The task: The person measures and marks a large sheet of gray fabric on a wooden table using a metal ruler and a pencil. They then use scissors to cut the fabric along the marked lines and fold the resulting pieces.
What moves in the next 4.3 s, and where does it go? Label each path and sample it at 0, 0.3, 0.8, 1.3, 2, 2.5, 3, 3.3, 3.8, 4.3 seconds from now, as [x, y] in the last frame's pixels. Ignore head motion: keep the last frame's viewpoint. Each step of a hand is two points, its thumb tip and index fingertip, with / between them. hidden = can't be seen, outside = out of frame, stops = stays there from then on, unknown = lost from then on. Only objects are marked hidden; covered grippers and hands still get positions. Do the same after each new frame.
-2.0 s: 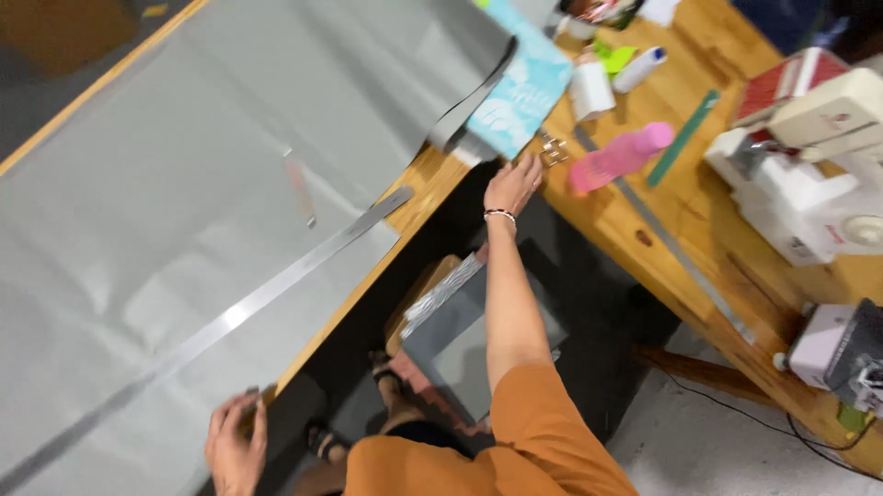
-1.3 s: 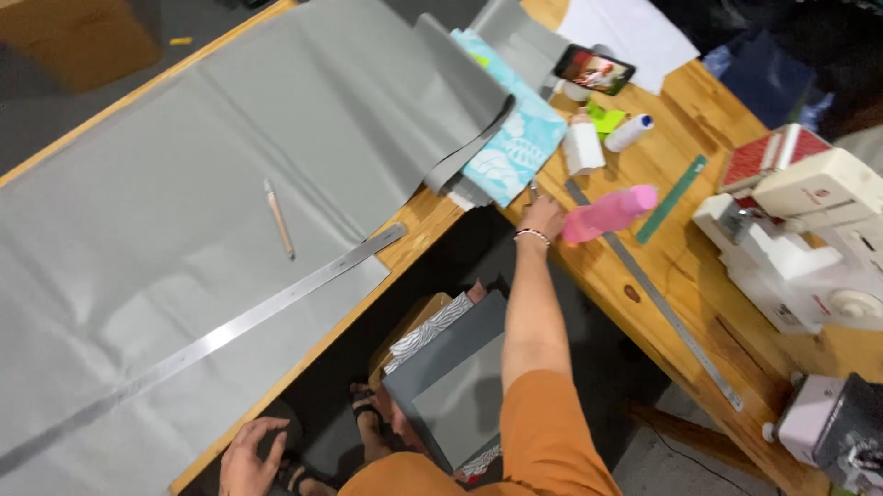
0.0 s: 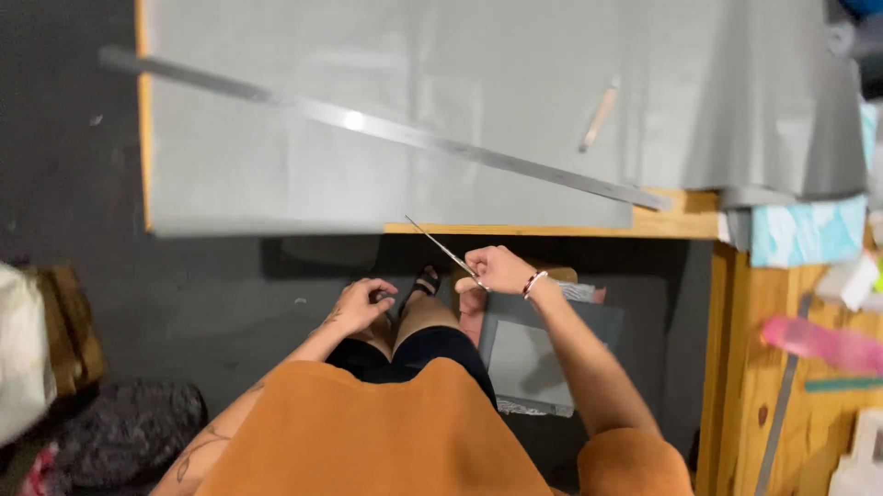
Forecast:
metal scissors: [453, 256] [436, 242] [429, 218] [434, 217] [426, 216] [424, 216] [418, 216] [406, 216] [400, 216] [388, 218]
large gray fabric sheet: [510, 90] [510, 90] [510, 90] [514, 66] [506, 58] [506, 56] [505, 60] [504, 58] [499, 53] [493, 52]
left hand: [392, 303]/[396, 293] [380, 297]/[380, 287] [376, 232]/[371, 233] [386, 221]/[379, 223] stops
right hand: [461, 286]/[475, 279] [456, 266]/[478, 257] [451, 238]/[472, 219] [455, 237]/[475, 217] [446, 237]/[467, 218] [445, 237]/[464, 216] [440, 237]/[460, 216] [431, 239]/[451, 218] [424, 237]/[444, 215] [414, 238]/[436, 218]

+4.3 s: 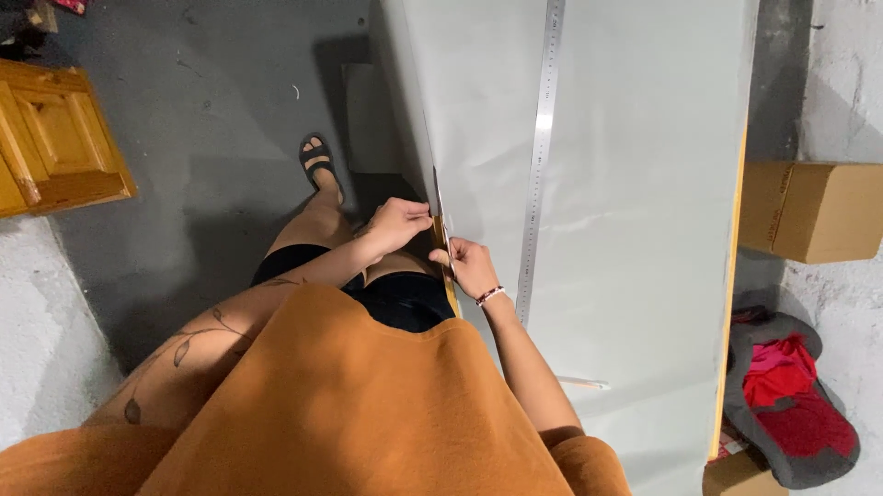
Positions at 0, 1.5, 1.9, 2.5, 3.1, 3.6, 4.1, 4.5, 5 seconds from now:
metal scissors: [443, 225] [439, 198] [437, 185] [433, 172] [432, 161] [428, 151] [426, 140] [423, 128] [421, 114]
large gray fabric sheet: [596, 259] [594, 248] [593, 242] [592, 231] [594, 223] [592, 219] [591, 212] stops
right hand: [426, 252]/[451, 268] [419, 222]/[445, 241] [418, 210]/[444, 231] [414, 197]/[438, 220] [414, 186]/[439, 208] [409, 173]/[435, 199] [407, 164]/[432, 189] [403, 154]/[431, 179] [399, 141]/[428, 167]

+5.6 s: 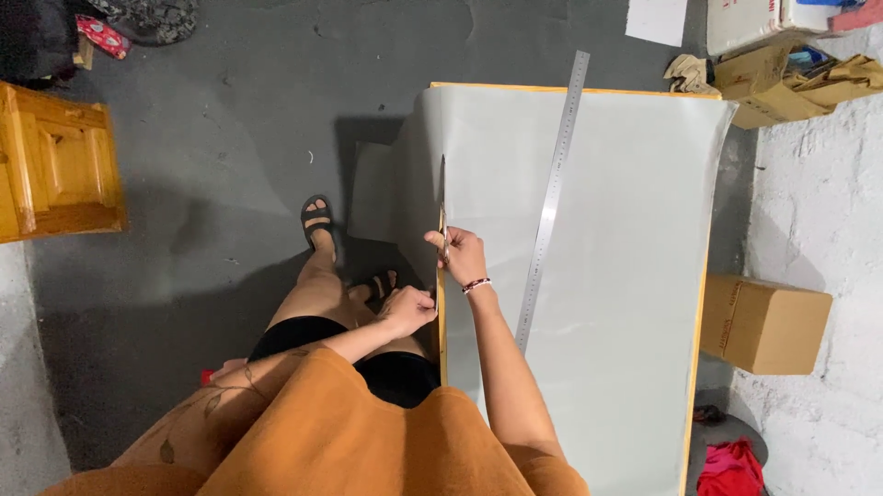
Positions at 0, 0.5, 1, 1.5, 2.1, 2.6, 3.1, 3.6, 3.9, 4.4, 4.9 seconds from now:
metal scissors: [443, 211] [442, 201] [443, 192] [442, 179] [440, 165] [439, 155] [438, 144] [445, 142] [439, 134] [548, 193] [559, 198]
smaller gray fabric piece: hidden hidden hidden hidden hidden hidden hidden hidden [407, 207] [367, 161] [513, 225]
left hand: [438, 314]/[438, 303] [439, 314]/[439, 303] [439, 315]/[438, 305] [440, 315]/[440, 306] [439, 316]/[440, 305] [441, 317]/[440, 306] [440, 318]/[438, 306] [448, 306]/[436, 309] [439, 309]/[434, 312] [402, 252]/[402, 257] [563, 361]/[555, 359]
right hand: [422, 233]/[443, 257] [420, 224]/[442, 248] [421, 214]/[443, 239] [421, 199]/[442, 226] [418, 184]/[436, 214] [417, 173]/[434, 205] [414, 159]/[432, 194] [420, 158]/[442, 191] [416, 142]/[433, 175] [526, 202]/[541, 223] [605, 277]/[595, 243]

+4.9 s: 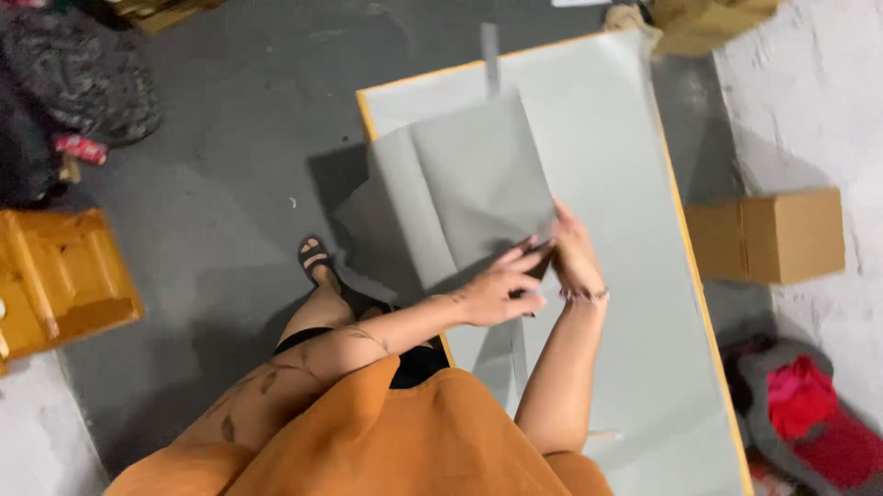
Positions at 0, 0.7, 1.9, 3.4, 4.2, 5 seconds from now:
smaller gray fabric piece: [455, 193] [525, 263] [476, 249] [596, 187] [526, 243] [531, 264]
left hand: [541, 305]/[534, 305] [437, 297]/[435, 247] [337, 229]/[340, 206] [545, 227]/[547, 218] [482, 316]/[491, 298] [544, 217]/[537, 179]
right hand: [547, 212]/[537, 188] [715, 341]/[726, 340] [680, 382]/[678, 384] [556, 373]/[569, 384] [544, 356]/[541, 360] [539, 338]/[550, 359]

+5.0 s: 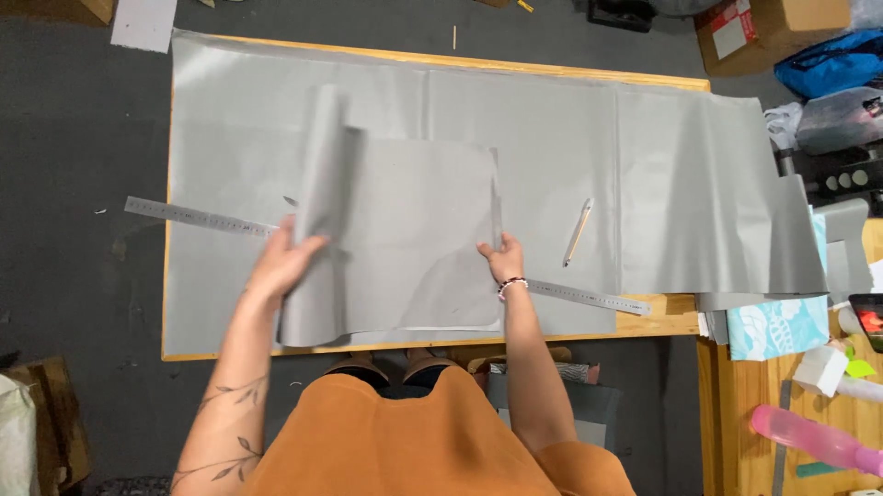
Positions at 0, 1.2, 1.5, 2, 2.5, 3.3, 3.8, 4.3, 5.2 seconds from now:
metal scissors: [291, 201] [291, 201] [291, 201] [291, 201] [291, 201] [291, 201] [291, 201] [291, 201] [342, 224]
smaller gray fabric piece: [393, 237] [460, 253] [501, 325] outside outside outside stops
left hand: [335, 236]/[303, 216] [436, 259]/[390, 239] [461, 313]/[463, 297] [613, 479]/[613, 455] outside [561, 485]/[559, 470] [428, 360]/[429, 350] [319, 308]/[277, 270] [224, 307]/[191, 299]
right hand: [473, 242]/[501, 231] [492, 268]/[504, 266] [538, 344]/[524, 330] outside outside [614, 416]/[618, 414] [530, 336]/[533, 330] [479, 298]/[523, 279] [351, 248]/[351, 223]

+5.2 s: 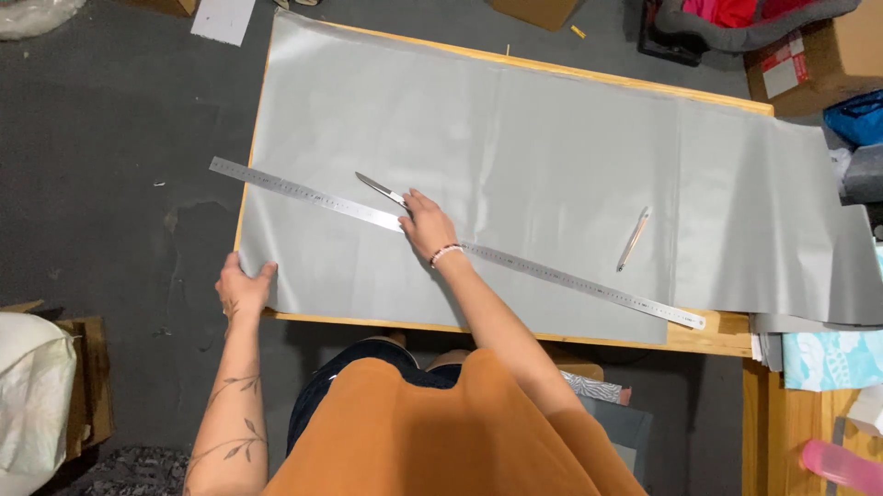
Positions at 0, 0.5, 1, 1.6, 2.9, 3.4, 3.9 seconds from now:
metal scissors: [395, 197] [407, 195] [429, 221] [435, 220] [580, 158] [610, 165] [617, 171]
long metal ruler: [453, 242] [453, 242] [447, 238] [451, 238] [552, 147] [587, 161] [606, 186]
large gray fabric sheet: [545, 193] [545, 194] [537, 189] [542, 193] [561, 209] [492, 204] [488, 208]
left hand: [275, 264]/[245, 253] [266, 255]/[258, 251] [264, 244]/[241, 242] [249, 245]/[237, 238] [429, 203]/[390, 179] [319, 194]/[293, 187] [318, 193]/[283, 182]
right hand: [402, 220]/[405, 196] [418, 220]/[422, 205] [428, 245]/[436, 225] [437, 239]/[446, 229] [565, 171]/[571, 162] [599, 177]/[604, 171] [609, 181]/[610, 179]

